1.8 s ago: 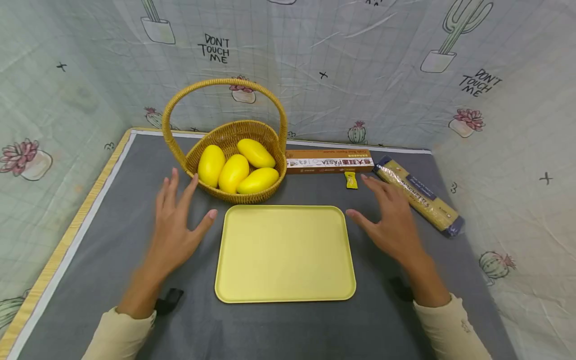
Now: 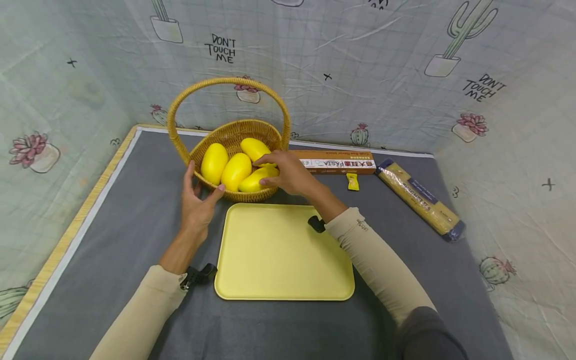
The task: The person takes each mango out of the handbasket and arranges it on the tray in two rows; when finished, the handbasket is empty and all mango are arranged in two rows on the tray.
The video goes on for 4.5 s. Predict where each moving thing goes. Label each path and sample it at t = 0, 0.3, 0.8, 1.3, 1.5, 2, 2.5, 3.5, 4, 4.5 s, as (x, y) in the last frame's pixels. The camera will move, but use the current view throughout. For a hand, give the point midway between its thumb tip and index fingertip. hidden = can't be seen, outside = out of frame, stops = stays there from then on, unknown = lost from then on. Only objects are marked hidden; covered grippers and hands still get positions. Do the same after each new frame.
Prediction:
yellow mango: (258, 180) (258, 180) (255, 180) (254, 179) (254, 174) (252, 174) (253, 198) (245, 225) stops
right hand: (254, 176) (253, 178) (250, 181) (249, 176) (249, 171) (249, 171) (250, 196) (238, 223) (246, 214) (253, 164)

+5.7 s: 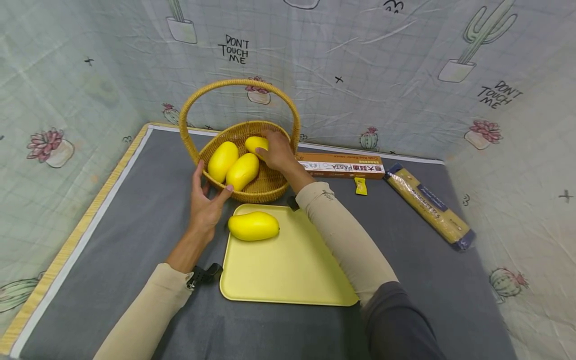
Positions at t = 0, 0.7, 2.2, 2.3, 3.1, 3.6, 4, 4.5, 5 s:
yellow mango: (261, 146) (259, 145) (287, 180) (293, 187) (314, 221) (313, 223) stops
right hand: (256, 139) (257, 140) (285, 181) (290, 187) (311, 221) (308, 221) (297, 198) (263, 175) (241, 168)

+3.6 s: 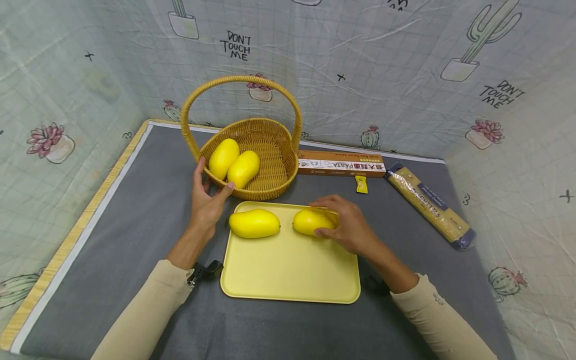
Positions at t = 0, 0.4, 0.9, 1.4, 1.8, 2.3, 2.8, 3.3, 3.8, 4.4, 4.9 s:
yellow mango: (243, 169) (243, 169) (243, 169) (243, 169) (242, 171) (243, 171) (247, 169) (249, 166) (255, 182) (264, 221) (258, 250)
right hand: (309, 219) (298, 196) (265, 173) (243, 165) (238, 167) (240, 171) (245, 170) (247, 165) (253, 183) (262, 223) (255, 251)

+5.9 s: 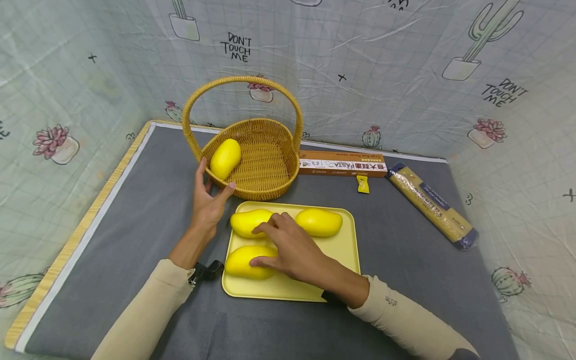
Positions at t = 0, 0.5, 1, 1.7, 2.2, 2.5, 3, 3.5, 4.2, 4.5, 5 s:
yellow mango: (225, 158) (225, 158) (225, 158) (225, 161) (223, 163) (228, 165) (238, 168) (246, 163) (261, 167) (271, 180) (294, 206)
right hand: (249, 250) (250, 198) (235, 166) (221, 158) (217, 161) (223, 165) (235, 169) (242, 162) (257, 166) (268, 179) (290, 207)

